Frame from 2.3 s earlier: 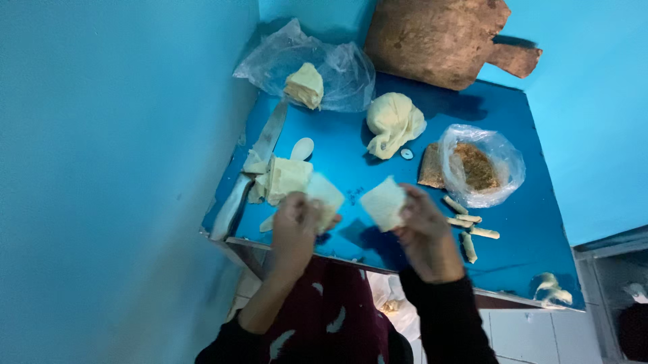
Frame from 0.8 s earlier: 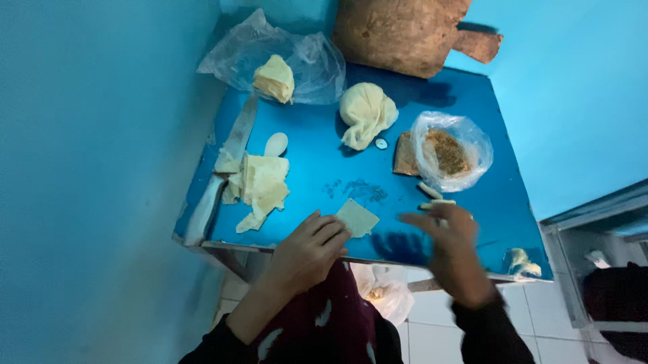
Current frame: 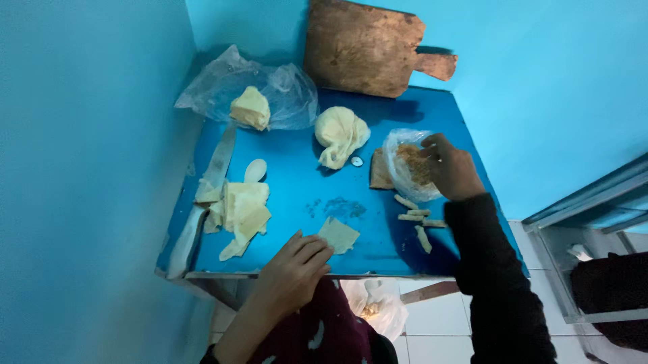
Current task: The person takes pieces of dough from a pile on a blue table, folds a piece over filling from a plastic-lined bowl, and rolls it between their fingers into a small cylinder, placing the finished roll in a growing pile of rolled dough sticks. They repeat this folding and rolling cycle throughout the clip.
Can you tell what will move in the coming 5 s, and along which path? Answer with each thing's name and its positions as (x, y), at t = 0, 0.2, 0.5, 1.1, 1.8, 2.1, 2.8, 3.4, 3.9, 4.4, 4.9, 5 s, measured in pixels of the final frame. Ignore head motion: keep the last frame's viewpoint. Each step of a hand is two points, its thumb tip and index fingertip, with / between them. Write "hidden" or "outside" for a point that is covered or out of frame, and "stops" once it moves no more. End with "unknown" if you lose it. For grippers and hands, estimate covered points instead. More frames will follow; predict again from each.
square dough wrapper: (339, 236) (339, 236) (339, 236) (331, 238) (339, 236) (338, 235) (332, 229) (335, 234) (335, 232) (334, 226) (328, 213) (362, 205)
left hand: (327, 272)/(331, 252) (327, 271)/(330, 250) (325, 266)/(325, 252) (321, 245)/(310, 240) (325, 247)/(327, 241) (321, 257)/(334, 244) (323, 248)/(329, 238) (324, 232)/(325, 231) (320, 233)/(324, 232) (320, 242)/(319, 232) (256, 212)/(252, 200) (259, 212)/(253, 204)
right hand: (433, 160)/(426, 141) (420, 160)/(424, 140) (422, 171)/(428, 141) (336, 243)/(329, 219) (358, 241)/(356, 203) (356, 255)/(348, 215) (343, 239)/(335, 212) (343, 237)/(333, 204) (343, 232)/(335, 193) (351, 234)/(337, 209) (337, 217)/(338, 184) (366, 212)/(370, 179)

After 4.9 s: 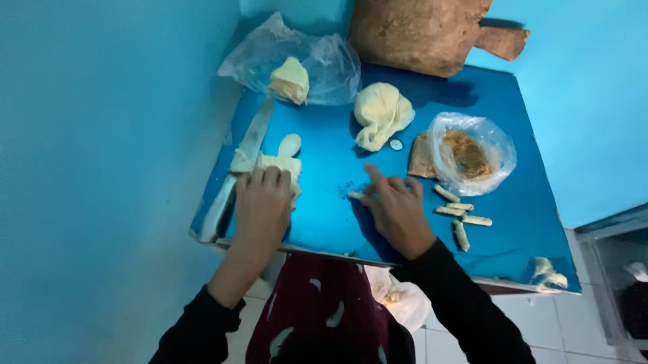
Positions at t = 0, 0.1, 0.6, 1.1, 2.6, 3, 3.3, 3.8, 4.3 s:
square dough wrapper: (359, 196) (396, 192) (472, 212) stops
square dough wrapper: (292, 190) (291, 193) (331, 191) (335, 201) (405, 198) (360, 216) (372, 220) stops
ragged thin dough piece: hidden hidden hidden hidden (316, 198) (307, 196) (296, 194) stops
left hand: (287, 187)/(284, 176) (289, 188)/(285, 180) (322, 177)/(321, 178) (337, 191)/(342, 175) (312, 197)/(310, 195) (327, 223)/(334, 201) (358, 257)/(364, 234) (359, 258)/(365, 237) (358, 255)/(369, 241)
right hand: (368, 202)/(372, 167) (399, 200)/(408, 165) (363, 214)/(382, 174) (353, 217)/(368, 185) (423, 189)/(444, 159) (377, 222)/(398, 172) (390, 222)/(362, 204) (384, 232)/(374, 198) (394, 210)/(397, 183)

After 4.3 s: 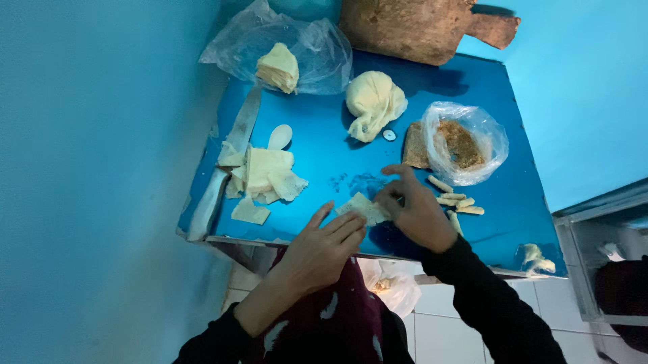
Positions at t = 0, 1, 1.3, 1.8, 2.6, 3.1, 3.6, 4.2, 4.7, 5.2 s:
left hand: (351, 247)/(362, 232) (351, 247)/(367, 227) (341, 250)/(361, 227) (338, 249)/(360, 228) (345, 216)/(336, 211) (346, 215)/(336, 214) (349, 231)/(354, 215) (348, 209)/(354, 206) (351, 212)/(354, 205) (347, 210)/(349, 205)
right hand: (386, 201)/(389, 174) (395, 199)/(356, 180) (387, 202)/(366, 183) (448, 146)/(455, 117) (364, 204)/(369, 171) (386, 220)/(390, 180) (386, 220)/(391, 179) (367, 212)/(360, 166) (370, 214)/(367, 180) (371, 213)/(367, 176)

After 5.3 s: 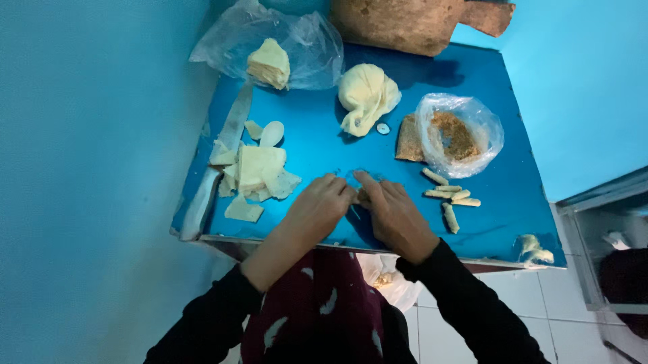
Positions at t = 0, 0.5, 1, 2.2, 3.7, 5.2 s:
square dough wrapper: (357, 197) (358, 204) (355, 191) (475, 192) stops
square dough wrapper: hidden (262, 167) hidden (347, 204) (365, 212) (365, 212)
left hand: (344, 204)/(346, 198) (346, 224)/(346, 209) (279, 179)/(277, 152) (343, 194)/(344, 191) (364, 243)/(355, 218) (356, 251)/(354, 226)
right hand: (366, 204)/(360, 173) (382, 225)/(368, 192) (364, 193)/(365, 161) (356, 204)/(366, 165) (542, 285)/(536, 255) (444, 134)/(453, 112)

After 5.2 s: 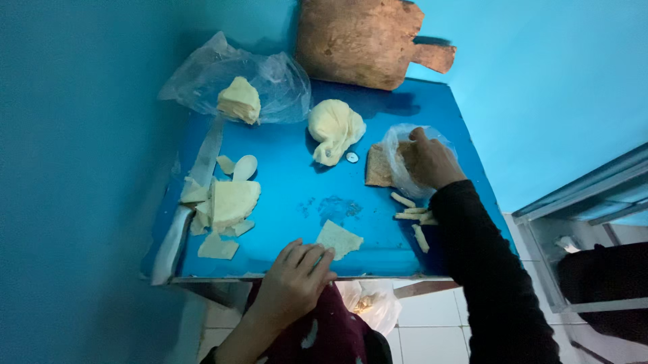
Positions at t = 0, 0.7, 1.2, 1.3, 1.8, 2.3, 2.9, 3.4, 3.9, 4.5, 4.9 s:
square dough wrapper: (339, 240) (339, 240) (334, 242) (337, 242) (340, 237) (341, 238) (334, 235) (333, 230) (333, 228) (332, 235) (329, 219)
left hand: (334, 278)/(330, 252) (325, 251)/(311, 246) (321, 247)/(310, 245) (322, 246)/(311, 244) (322, 261)/(330, 247) (323, 256)/(335, 248) (320, 241)/(328, 231) (324, 238)/(327, 235) (321, 235)/(324, 231) (322, 254)/(321, 239) (318, 233)/(300, 202)
right hand: (408, 158)/(414, 138) (364, 212)/(366, 182) (358, 250)/(338, 217) (364, 244)/(346, 211) (363, 244)/(362, 205) (364, 240)/(360, 201) (344, 239)/(330, 200) (346, 241)/(336, 206) (346, 240)/(340, 207) (354, 248)/(340, 220) (347, 233)/(336, 193)

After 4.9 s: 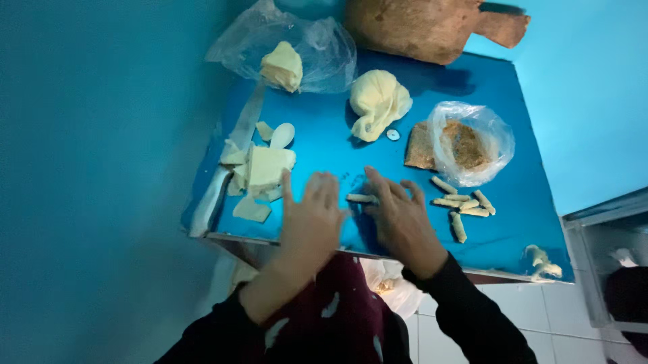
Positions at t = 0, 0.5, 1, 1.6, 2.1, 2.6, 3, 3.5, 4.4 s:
square dough wrapper: (361, 198) (480, 197) stops
square dough wrapper: (271, 166) (279, 161) (275, 164) (370, 190) (373, 209) stops
left hand: (349, 210)/(334, 177) (271, 173)/(269, 171) (274, 167)/(270, 166) (269, 177)/(267, 155) (354, 246)/(360, 221) (355, 246)/(359, 220) (356, 247)/(359, 221) (356, 220)/(345, 213) (363, 219)/(354, 210)
right hand: (378, 214)/(372, 173) (491, 199)/(504, 168) (280, 166)/(274, 122) (383, 199)/(389, 165) (401, 211)/(369, 193) (420, 189)/(406, 169) (457, 146)/(472, 134) (445, 155)/(464, 127) (393, 219)/(397, 182)

